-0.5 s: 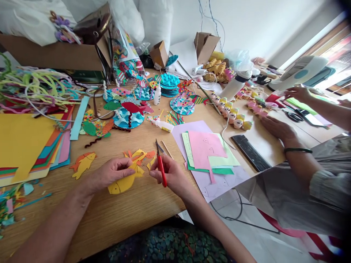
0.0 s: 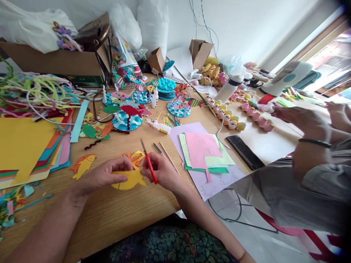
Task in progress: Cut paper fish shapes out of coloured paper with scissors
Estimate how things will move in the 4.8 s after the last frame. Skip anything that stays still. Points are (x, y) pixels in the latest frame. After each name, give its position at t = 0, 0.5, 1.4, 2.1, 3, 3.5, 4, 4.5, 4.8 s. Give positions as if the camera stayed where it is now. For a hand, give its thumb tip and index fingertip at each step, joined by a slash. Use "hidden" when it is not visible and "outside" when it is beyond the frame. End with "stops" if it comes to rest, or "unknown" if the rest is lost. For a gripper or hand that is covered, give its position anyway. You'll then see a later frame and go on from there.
red-handled scissors: (149, 161) (152, 151) (149, 156) (145, 189) (142, 191) stops
yellow paper fish: (129, 179) (125, 154) (124, 152) (109, 148) (117, 150) (118, 150) (119, 151) stops
left hand: (132, 177)/(130, 174) (133, 160)/(137, 156) (137, 165)/(136, 164) (120, 164)/(120, 164) (126, 166)/(127, 165) (128, 167)/(128, 165) (127, 167)/(128, 166) stops
right hand: (137, 173)/(146, 168) (138, 154)/(145, 154) (132, 166)/(141, 162) (137, 187)/(143, 198) (128, 188)/(139, 199) (130, 188)/(140, 198) (130, 189)/(142, 198) stops

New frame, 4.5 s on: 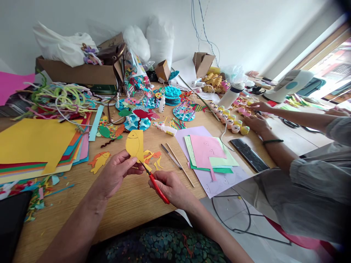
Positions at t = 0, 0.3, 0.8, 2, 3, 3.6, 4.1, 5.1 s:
yellow paper fish: (135, 148) (135, 148) (138, 149) (143, 151) stops
left hand: (142, 160)/(142, 159) (141, 161)/(141, 160) (144, 163)/(145, 162) (147, 164)/(148, 162) (146, 165)/(147, 164) (148, 161)/(144, 160) (149, 160)/(145, 158) (153, 162)/(149, 166)
right hand: (145, 179)/(155, 190) (145, 181)/(154, 191) (147, 180)/(156, 192) (150, 183)/(158, 192) (151, 183)/(159, 193) (150, 182)/(155, 192) (150, 180)/(150, 190) (152, 178)/(150, 189)

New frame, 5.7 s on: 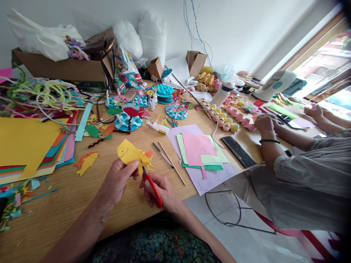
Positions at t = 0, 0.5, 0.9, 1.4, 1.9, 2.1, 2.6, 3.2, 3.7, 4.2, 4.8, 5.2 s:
yellow paper fish: (132, 154) (133, 155) (134, 155) (135, 157) (135, 156) (135, 156) (134, 157) (136, 158) (135, 159) (136, 159) stops
right hand: (141, 179)/(140, 190) (142, 180)/(143, 191) (142, 181)/(142, 191) (142, 183)/(144, 192) (142, 182)/(143, 191) (142, 182)/(143, 191) (143, 181)/(143, 192) (142, 182)/(143, 191) (141, 182)/(143, 191) (142, 181)/(146, 192) stops

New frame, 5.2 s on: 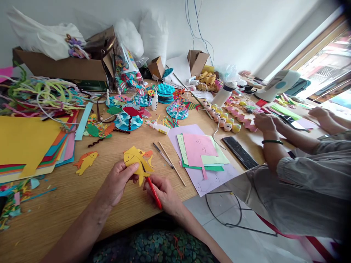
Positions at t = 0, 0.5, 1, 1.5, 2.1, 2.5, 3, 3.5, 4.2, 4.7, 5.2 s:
yellow paper fish: (136, 161) (136, 163) (135, 164) (136, 165) (136, 166) (136, 167) (137, 167) (137, 170) (137, 173) (137, 175) (136, 176)

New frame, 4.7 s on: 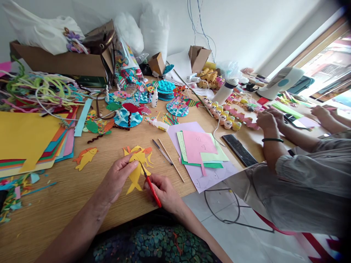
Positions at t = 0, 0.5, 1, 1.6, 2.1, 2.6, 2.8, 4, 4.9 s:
yellow paper fish: (135, 170) (135, 171) (133, 173) (133, 174) (134, 175) (133, 177) (132, 178) (131, 181) (126, 185)
left hand: (143, 163)/(144, 162) (143, 165)/(143, 165) (143, 165)/(141, 166) (143, 163)/(141, 165) (144, 163)/(142, 166) (144, 165)/(142, 168) (141, 163)/(138, 167) (142, 165)/(135, 172) (142, 171)/(139, 173)

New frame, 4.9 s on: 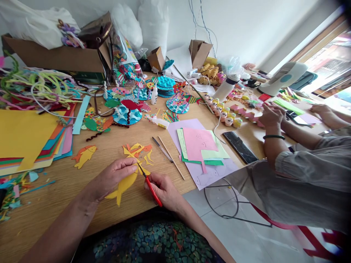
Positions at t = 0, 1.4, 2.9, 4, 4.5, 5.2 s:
red-handled scissors: (150, 184) (155, 180) (157, 176) (154, 177) (207, 163) (210, 157)
yellow paper fish: (126, 183) (116, 178) (81, 161) (89, 158) stops
left hand: (141, 169)/(139, 171) (136, 169)/(129, 173) (95, 150)/(96, 147) (134, 157)/(138, 159) (144, 165)/(146, 165) (158, 173)/(156, 172)
right hand: (141, 183)/(152, 190) (145, 177)/(154, 187) (150, 179)/(154, 180) (151, 181)/(156, 183) (201, 167)/(205, 167) (208, 164)/(208, 162)

